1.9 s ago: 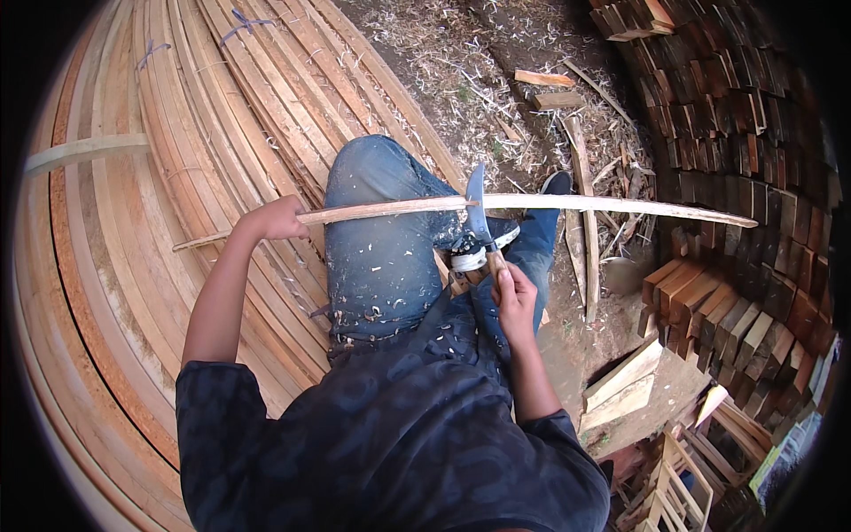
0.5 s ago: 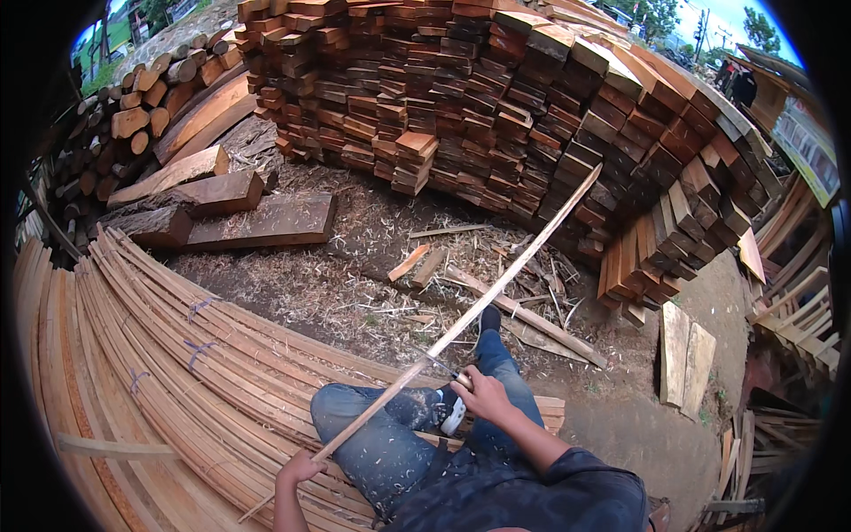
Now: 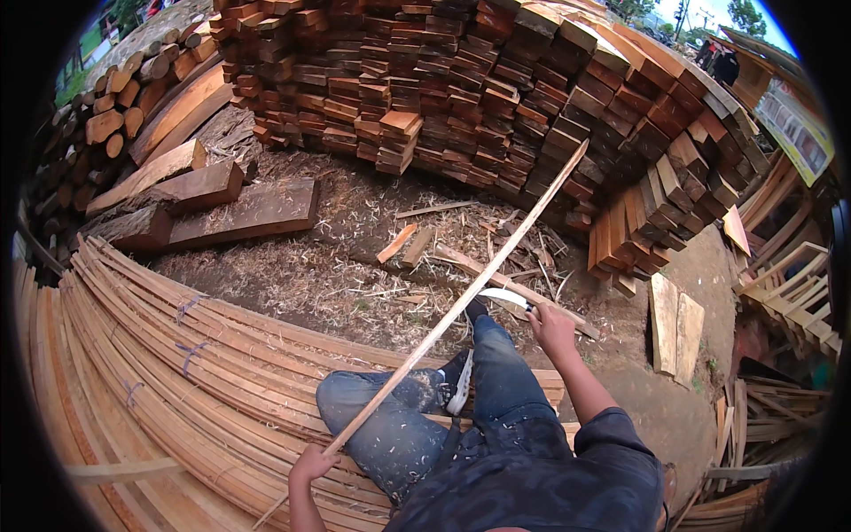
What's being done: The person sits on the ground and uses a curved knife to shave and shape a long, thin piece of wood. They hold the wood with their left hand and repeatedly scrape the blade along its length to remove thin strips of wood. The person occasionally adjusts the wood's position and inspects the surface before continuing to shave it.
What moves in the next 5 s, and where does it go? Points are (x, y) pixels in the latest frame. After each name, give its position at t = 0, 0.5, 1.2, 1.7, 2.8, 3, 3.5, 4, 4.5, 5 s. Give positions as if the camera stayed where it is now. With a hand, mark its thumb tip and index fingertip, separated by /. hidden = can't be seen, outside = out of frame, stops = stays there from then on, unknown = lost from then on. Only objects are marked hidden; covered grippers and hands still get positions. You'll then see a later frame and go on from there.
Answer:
long thin wooden stick: (449, 318) (444, 332) (440, 341) (446, 329) (455, 310) (450, 315) (449, 317) (449, 320) (449, 320) (440, 341)
curved knife with wooden handle: (517, 301) (512, 278) (504, 287) (479, 297) (462, 330) (463, 329) (470, 327) (476, 310) (471, 322) (474, 326)
left hand: (337, 460)/(332, 461) (331, 465)/(323, 468) (328, 471)/(320, 471) (321, 477)/(313, 480) (332, 463)/(317, 468) stops
right hand: (528, 316)/(540, 315) (519, 295)/(528, 296) (511, 297)/(532, 304) (489, 308)/(509, 312) (476, 338)/(476, 346) (477, 337)/(478, 348) (485, 339)/(478, 347) (496, 321)/(485, 336) (491, 332)/(483, 347) (493, 336)/(486, 353)

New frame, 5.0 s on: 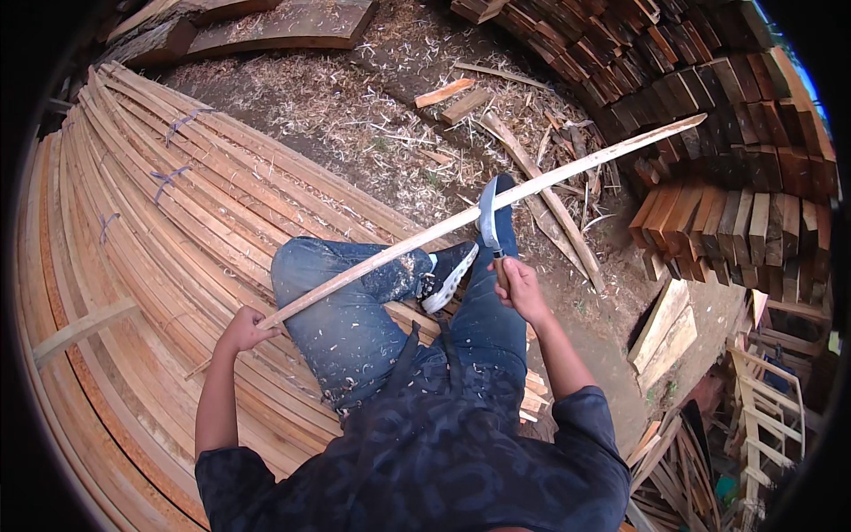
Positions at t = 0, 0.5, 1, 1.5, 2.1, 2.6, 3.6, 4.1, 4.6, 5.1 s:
long thin wooden stick: (445, 226) (443, 232) (444, 235) (441, 237) (437, 236) stops
curved knife with wooden handle: (491, 235) (552, 211) (505, 223) (484, 237) (483, 236) (482, 238) (522, 219) (538, 216) (540, 215) (532, 215)
right hand: (506, 259)/(490, 272) (551, 235)/(526, 242) (526, 240)/(508, 253) (508, 253)/(486, 274) (504, 256)/(492, 261) (510, 252)/(489, 261) (512, 254)/(501, 255) (541, 244)/(523, 246) stops

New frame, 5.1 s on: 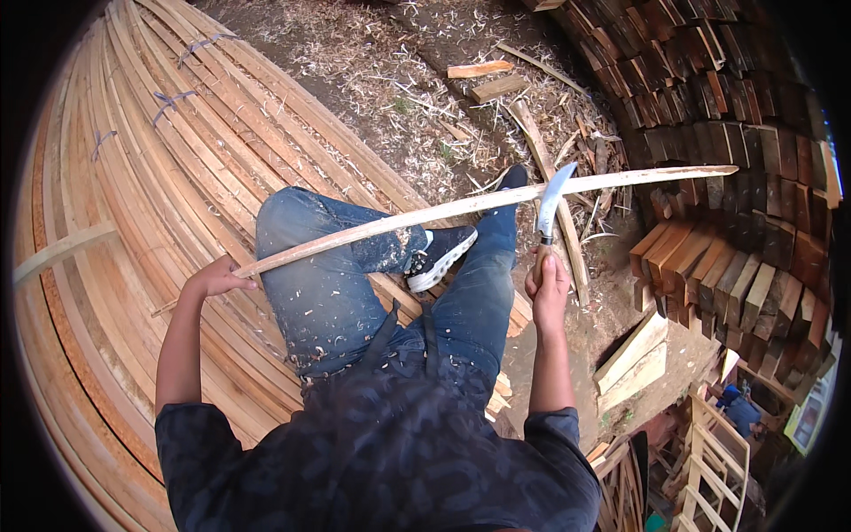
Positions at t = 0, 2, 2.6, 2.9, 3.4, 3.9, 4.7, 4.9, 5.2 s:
curved knife with wooden handle: (547, 223) (509, 221) (475, 228) (469, 233) (433, 249) (468, 243) (406, 291) (449, 246) (472, 239)
right hand: (549, 254)/(529, 251) (526, 253)/(499, 257) (488, 260)/(475, 260) (489, 261)/(478, 262) (456, 281)/(448, 275) (473, 280)/(464, 277) (442, 304)/(441, 297) (478, 274)/(468, 272) (487, 269)/(472, 271)

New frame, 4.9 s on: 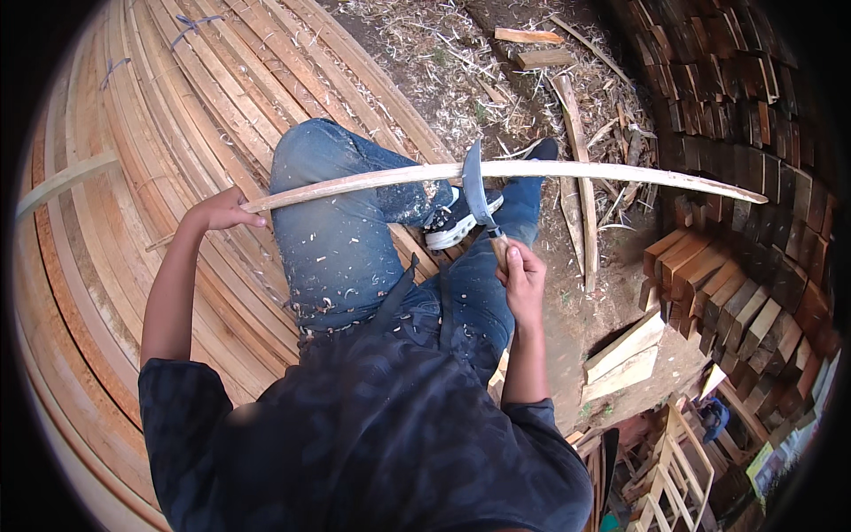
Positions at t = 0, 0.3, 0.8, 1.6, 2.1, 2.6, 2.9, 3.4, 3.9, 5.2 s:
long thin wooden stick: (453, 170) (456, 173) (454, 173) (454, 173) (454, 172) (458, 172) (472, 170) (508, 157) (522, 153) (463, 169)
curved knife with wooden handle: (481, 211) (507, 208) (502, 204) (512, 204) (520, 202) (525, 199) (552, 204) (489, 197) (601, 216) (500, 204)
right hand: (509, 246)/(497, 242) (519, 242)/(501, 241) (511, 241)/(498, 239) (529, 242)/(513, 238) (535, 240)/(516, 237) (533, 240)/(514, 239) (544, 240)/(521, 235) (506, 238)/(491, 236) (580, 251)/(564, 236) (507, 244)/(495, 243)

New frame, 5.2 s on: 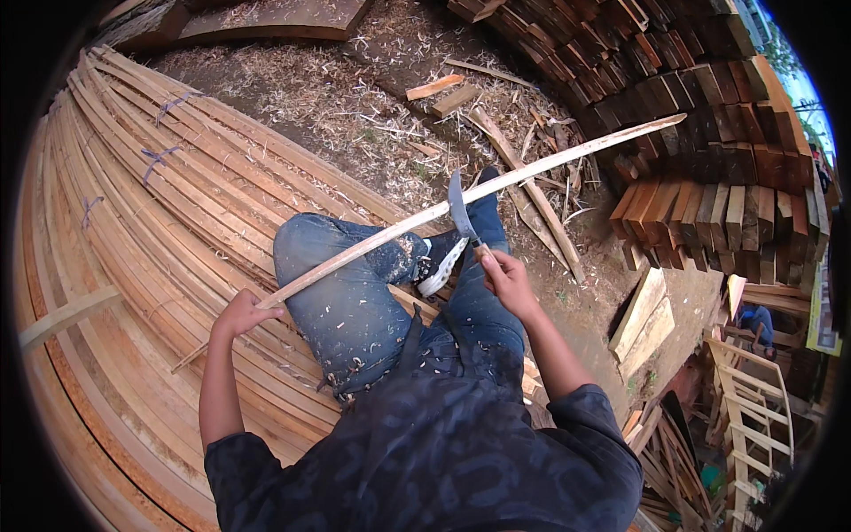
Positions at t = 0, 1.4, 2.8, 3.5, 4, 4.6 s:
long thin wooden stick: (428, 215) (424, 222) (456, 197) (371, 242) (373, 147) (458, 62)
curved knife with wooden handle: (467, 229) (467, 230) (568, 341) (542, 266) (492, 210) (496, 157)
left hand: (280, 311)/(255, 315) (281, 315)/(254, 322) (235, 315)/(224, 308) (136, 210)/(111, 227) (281, 55)/(254, 54) (326, 127)/(319, 95)
right hand: (485, 256)/(475, 261) (490, 257)/(476, 257) (551, 368)/(553, 369) (516, 290)/(521, 291) (487, 243)/(490, 238) (500, 173)/(501, 171)

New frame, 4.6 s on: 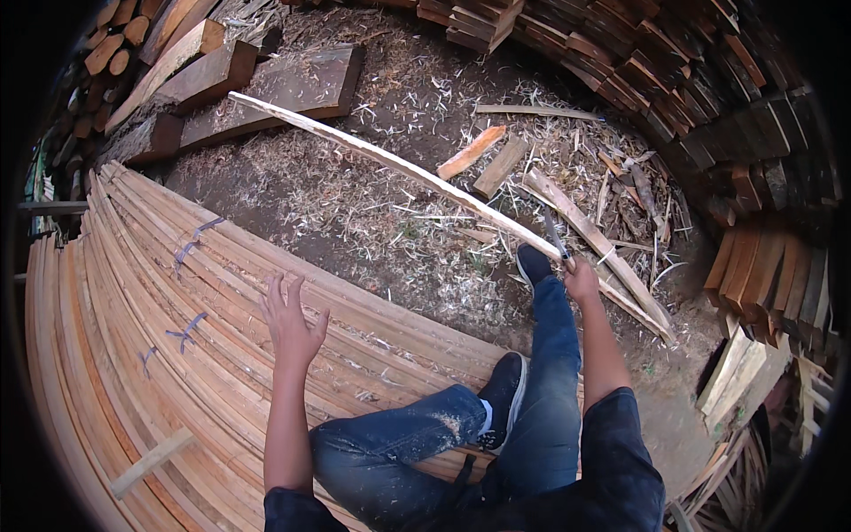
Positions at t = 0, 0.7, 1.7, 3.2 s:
curved knife with wooden handle: (560, 246) (547, 179) (577, 162) outside
left hand: (323, 311)/(299, 278) (313, 425)/(272, 401) (512, 472)/(473, 488) outside
right hand: (567, 270)/(569, 264) (560, 195)/(559, 187) (594, 174)/(596, 171) outside/(379, 530)

